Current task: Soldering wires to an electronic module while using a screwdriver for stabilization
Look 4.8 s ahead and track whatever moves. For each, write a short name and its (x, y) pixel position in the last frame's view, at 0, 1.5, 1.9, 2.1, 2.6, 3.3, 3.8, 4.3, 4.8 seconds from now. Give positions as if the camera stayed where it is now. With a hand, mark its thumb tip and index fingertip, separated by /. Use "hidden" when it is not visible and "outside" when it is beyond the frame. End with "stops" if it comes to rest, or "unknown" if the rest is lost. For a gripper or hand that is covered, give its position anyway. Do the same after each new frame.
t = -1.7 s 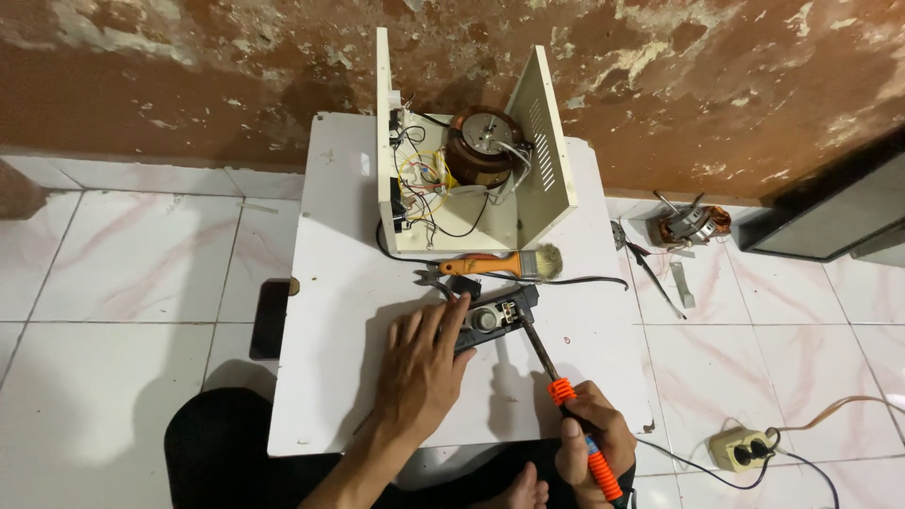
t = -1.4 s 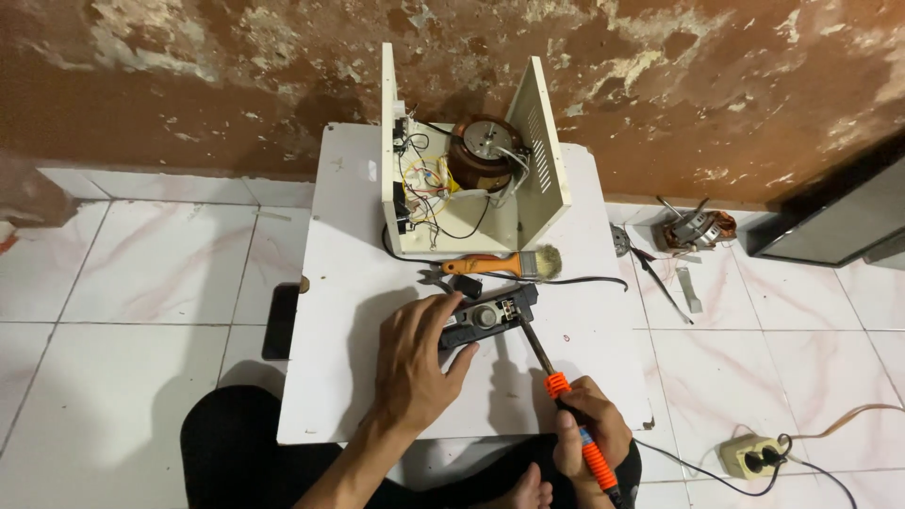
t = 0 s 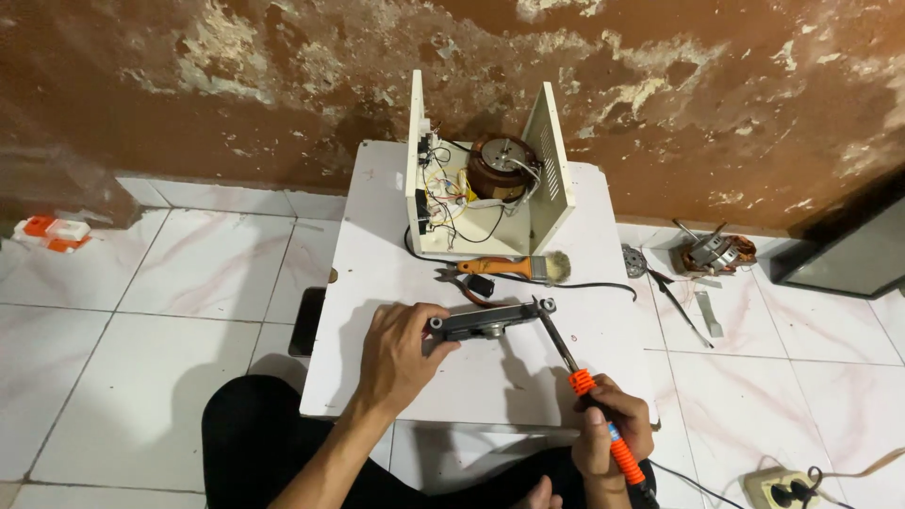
soldering iron with orange handle: (583, 383) (573, 276) (564, 276) (568, 276) (585, 362) (559, 403) (550, 391) (540, 400) (541, 397)
black rectangular speaker module: (488, 320) (496, 304) (493, 303) (494, 303) (491, 304) (492, 305) (494, 304) (495, 306) (500, 300)
left hand: (458, 345)/(443, 317) (458, 307)/(455, 282) (459, 320)/(447, 295) (465, 328)/(457, 292) (466, 327)/(452, 301) (468, 322)/(470, 297) (474, 322)/(470, 297) (476, 323)/(474, 296) (479, 319)/(474, 288)
right hand: (597, 411)/(597, 398) (599, 284)/(597, 276) (589, 285)/(589, 276) (596, 284)/(597, 277) (614, 381)/(611, 373) (554, 419)/(566, 422) (553, 392)/(557, 414) (535, 408)/(551, 412) (549, 391)/(556, 412)

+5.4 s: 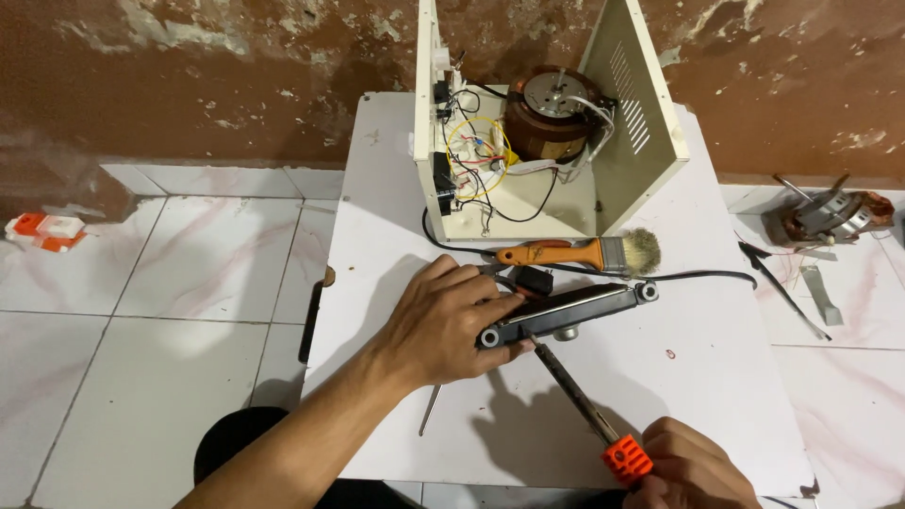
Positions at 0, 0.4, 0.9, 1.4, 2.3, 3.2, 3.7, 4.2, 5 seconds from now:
right hand: (650, 460)/(652, 480) (629, 470)/(643, 480) (624, 475)/(642, 486) (614, 480)/(640, 485) (614, 477)/(640, 491) (601, 499)/(635, 505) (620, 479)/(646, 486) (610, 484)/(639, 487) (594, 489)/(639, 496)

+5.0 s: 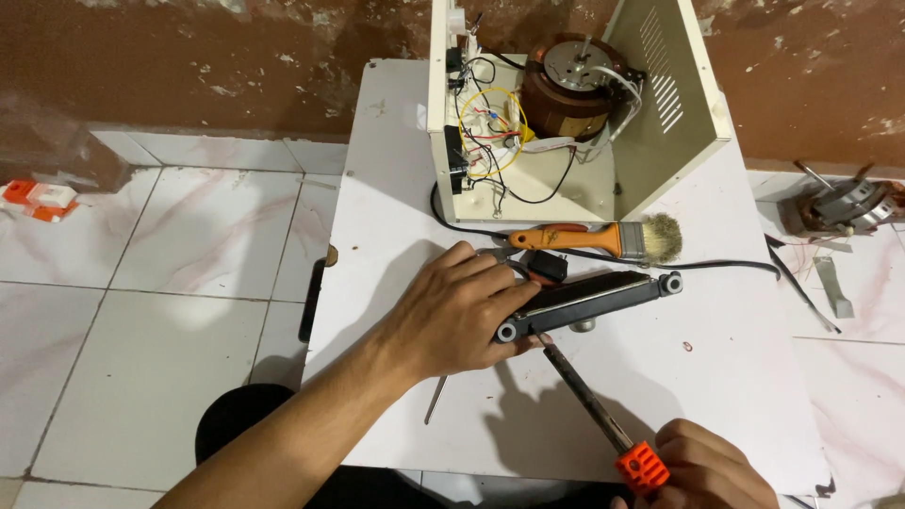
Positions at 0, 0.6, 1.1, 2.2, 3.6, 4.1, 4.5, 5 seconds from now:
soldering iron with orange handle: (642, 468) (647, 466) (650, 469) (656, 471) (658, 469) (656, 465) (657, 467) (665, 466)
right hand: (605, 486)/(653, 495) (607, 490)/(652, 495) (605, 496)/(644, 498) (604, 502)/(642, 504) (618, 496)/(657, 493) (622, 483)/(657, 493) (623, 491)/(657, 494) (612, 485)/(659, 508)

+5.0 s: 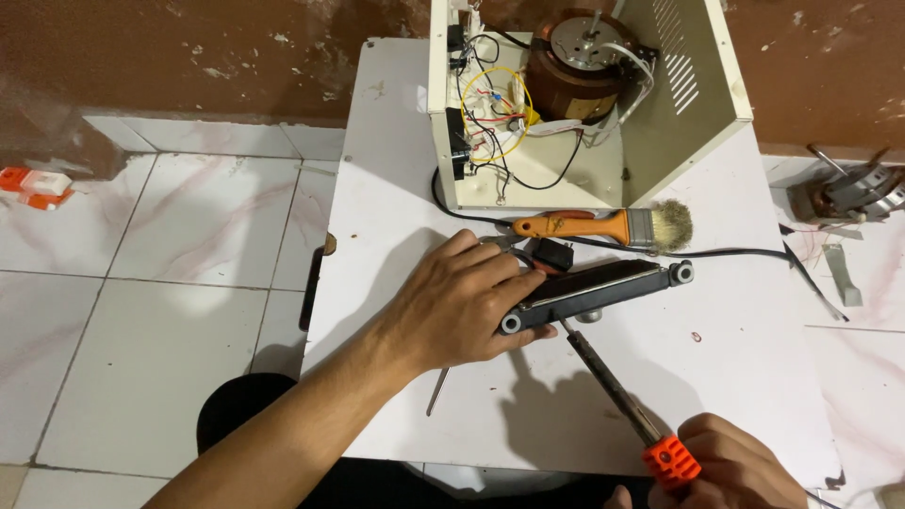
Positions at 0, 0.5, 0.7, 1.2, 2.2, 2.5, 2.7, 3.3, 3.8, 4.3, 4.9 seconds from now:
right hand: (617, 480)/(665, 503) (617, 473)/outside (631, 469)/(675, 503) (616, 479)/(668, 507) (615, 474)/(671, 508) (639, 478)/(672, 498) (623, 481)/(665, 501) (625, 478)/(665, 500) (631, 473)/(678, 505) (625, 474)/(668, 500) (655, 485)/(675, 497)

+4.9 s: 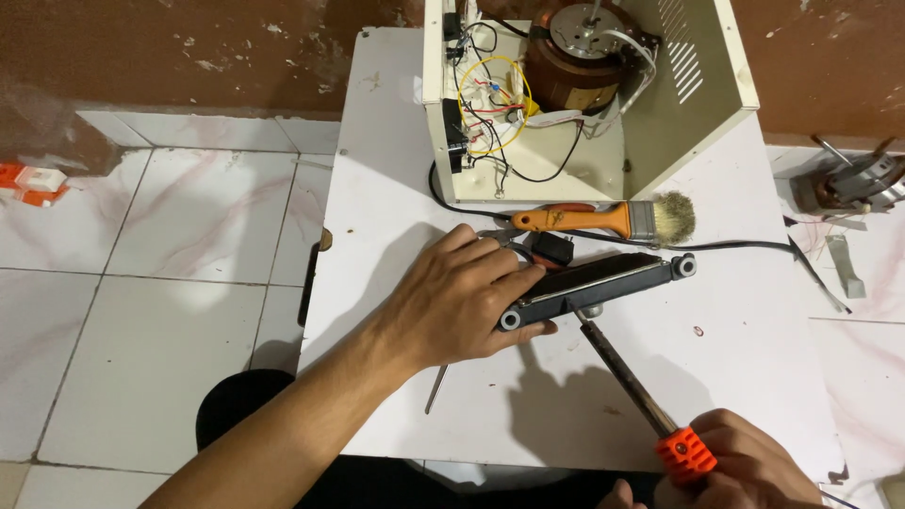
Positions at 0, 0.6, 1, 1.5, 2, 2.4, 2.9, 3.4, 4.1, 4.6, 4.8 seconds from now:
soldering iron with orange handle: (686, 454) (682, 452) (680, 456) (683, 457) (687, 456) (673, 464) (666, 469) (662, 470) (670, 465) (675, 462) (677, 462)
right hand: (655, 481)/(676, 494) (634, 489)/(678, 505) (638, 478)/(675, 504) (647, 474)/(683, 501) (652, 475)/(674, 492) (640, 465)/(680, 505) (621, 471)/(680, 507) (631, 470)/(678, 502) (625, 465)/(675, 501) (650, 458)/(684, 505) (640, 466)/(677, 506)

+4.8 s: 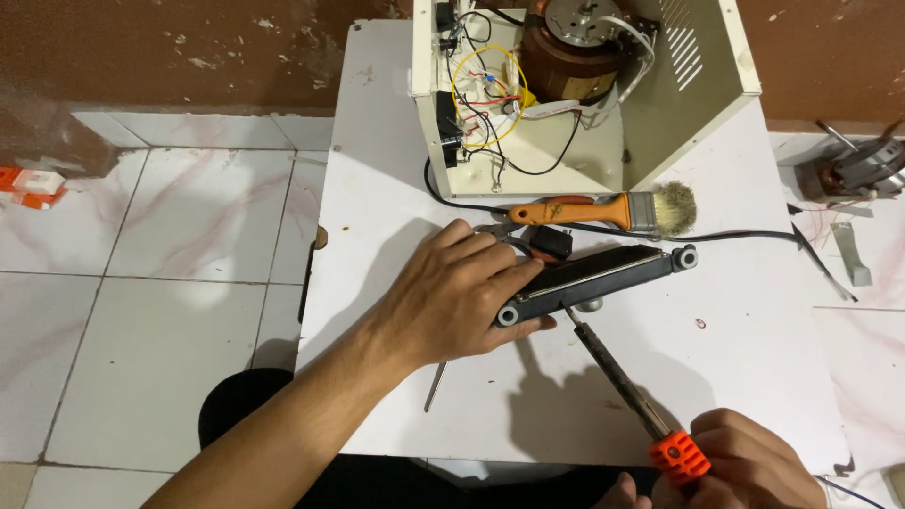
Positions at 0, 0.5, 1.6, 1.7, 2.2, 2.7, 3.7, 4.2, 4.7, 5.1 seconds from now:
right hand: (641, 461)/(679, 501) (658, 452)/(690, 500) (670, 467)/(695, 481) (669, 458)/(697, 479) (659, 466)/(682, 494) (654, 458)/(684, 499) (648, 466)/(685, 505) (648, 454)/(679, 504) (648, 458)/(681, 502) (642, 459)/(678, 497)

